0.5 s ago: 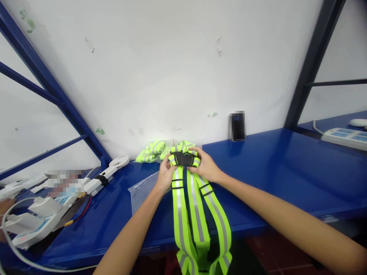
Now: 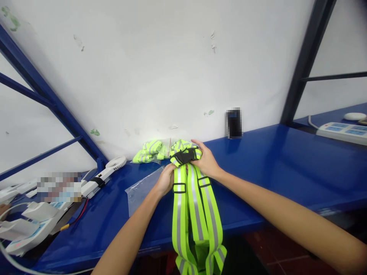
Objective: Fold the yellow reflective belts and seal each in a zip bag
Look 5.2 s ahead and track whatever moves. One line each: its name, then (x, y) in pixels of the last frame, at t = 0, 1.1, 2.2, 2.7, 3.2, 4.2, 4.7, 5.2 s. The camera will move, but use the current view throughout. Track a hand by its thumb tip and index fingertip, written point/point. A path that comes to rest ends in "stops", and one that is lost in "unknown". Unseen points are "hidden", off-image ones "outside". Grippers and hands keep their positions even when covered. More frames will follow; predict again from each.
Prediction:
left hand: (180, 165)/(185, 163) (176, 160)/(177, 152) (176, 160)/(174, 159) (182, 165)/(179, 164) (177, 163)/(176, 159) (183, 166)/(179, 158) (185, 165)/(184, 163) (184, 166)/(182, 163)
right hand: (191, 161)/(190, 140) (186, 162)/(177, 156) (191, 160)/(185, 145) (184, 166)/(181, 162) (183, 163)/(182, 159) (188, 163)/(184, 153) (190, 163)/(184, 148) (184, 164)/(180, 157)

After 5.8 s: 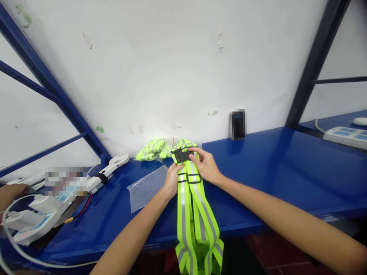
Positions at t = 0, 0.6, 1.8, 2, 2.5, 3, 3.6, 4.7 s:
left hand: (185, 164)/(185, 160) (188, 163)/(188, 159) (181, 159)/(184, 158) (179, 158)/(180, 156) (184, 163)/(180, 153) stops
right hand: (191, 156)/(187, 151) (192, 157)/(194, 141) (195, 165)/(185, 159) (191, 159)/(185, 150) (188, 163)/(185, 150) (190, 163)/(189, 156) (191, 169)/(184, 152) (192, 164)/(188, 165)

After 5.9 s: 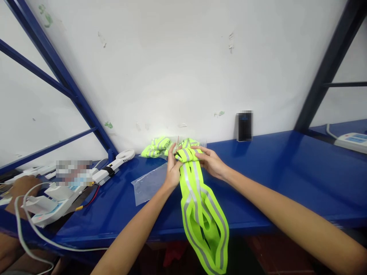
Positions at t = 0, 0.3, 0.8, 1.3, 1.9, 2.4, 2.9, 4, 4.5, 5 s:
yellow reflective belt with black buckle: (197, 196) (194, 192) (194, 191) (190, 193) (192, 189) (192, 189) (196, 190) stops
left hand: (184, 159)/(178, 145) (192, 163)/(194, 160) (194, 167)/(194, 160) (189, 168)/(190, 161) (194, 165)/(191, 158) (194, 165)/(192, 156) (186, 158)/(187, 150) (188, 164)/(191, 153) (188, 166)/(191, 156) (192, 168)/(193, 157)
right hand: (195, 155)/(191, 148) (193, 160)/(189, 150) (193, 161)/(193, 145) (193, 164)/(189, 148) (197, 161)/(193, 145) (199, 158)/(195, 144) (202, 163)/(194, 150) (203, 157)/(200, 147) stops

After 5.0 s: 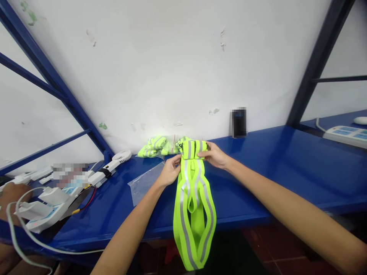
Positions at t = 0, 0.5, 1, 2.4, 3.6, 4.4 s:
left hand: (188, 166)/(190, 155) (188, 170)/(188, 152) (187, 162)/(188, 155) (187, 169)/(179, 145) (183, 159)/(178, 150) (184, 160)/(178, 149)
right hand: (198, 157)/(194, 145) (198, 155)/(194, 142) (193, 163)/(187, 148) (191, 165)/(186, 151) (195, 165)/(189, 146) (192, 168)/(186, 150)

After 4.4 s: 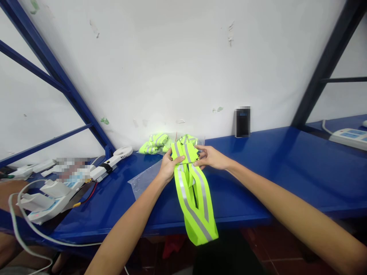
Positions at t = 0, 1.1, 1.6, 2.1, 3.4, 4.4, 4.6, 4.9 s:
yellow reflective belt with black buckle: (191, 180) (192, 184) (191, 166) (189, 167) (190, 169) (191, 168) (188, 165) (188, 165)
left hand: (186, 158)/(180, 146) (193, 165)/(189, 153) (184, 152)/(187, 153) (189, 158)/(190, 155) (187, 156)/(185, 149) (183, 155)/(180, 149) (181, 155)/(177, 148) (179, 155)/(177, 147)
right hand: (194, 166)/(188, 148) (195, 166)/(188, 149) (199, 149)/(198, 134) (196, 153)/(193, 137) (196, 159)/(185, 154) (192, 162)/(191, 145) (195, 157)/(190, 143) (194, 159)/(191, 144)

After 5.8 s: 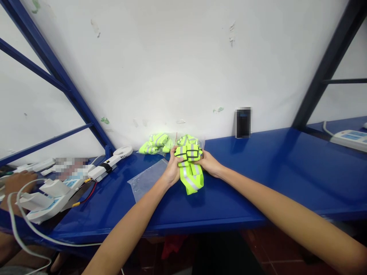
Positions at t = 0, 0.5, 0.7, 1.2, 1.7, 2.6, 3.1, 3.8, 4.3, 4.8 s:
yellow reflective belt with black buckle: (190, 163) (188, 163) (189, 163) (189, 160) (189, 160) (197, 156) (194, 162) (195, 164) (198, 158) (197, 161)
clear plastic zip bag: (149, 178) (149, 178) (149, 178) (149, 178) (149, 178) (149, 178) (149, 178) (149, 178) (152, 176) (168, 169)
left hand: (184, 159)/(178, 147) (183, 165)/(177, 146) (185, 166)/(181, 147) (187, 162)/(191, 154) (185, 155)/(189, 151) (195, 168)/(190, 151) (194, 161)/(190, 155) (183, 158)/(180, 154) (180, 170)/(170, 154) (194, 176)/(192, 150)
right hand: (189, 162)/(189, 151) (192, 159)/(190, 148) (192, 161)/(192, 147) (196, 159)/(193, 149) (194, 171)/(190, 156) (198, 150)/(193, 148) (194, 153)/(189, 148) (191, 157)/(190, 154) (198, 150)/(197, 147) (195, 153)/(194, 152)

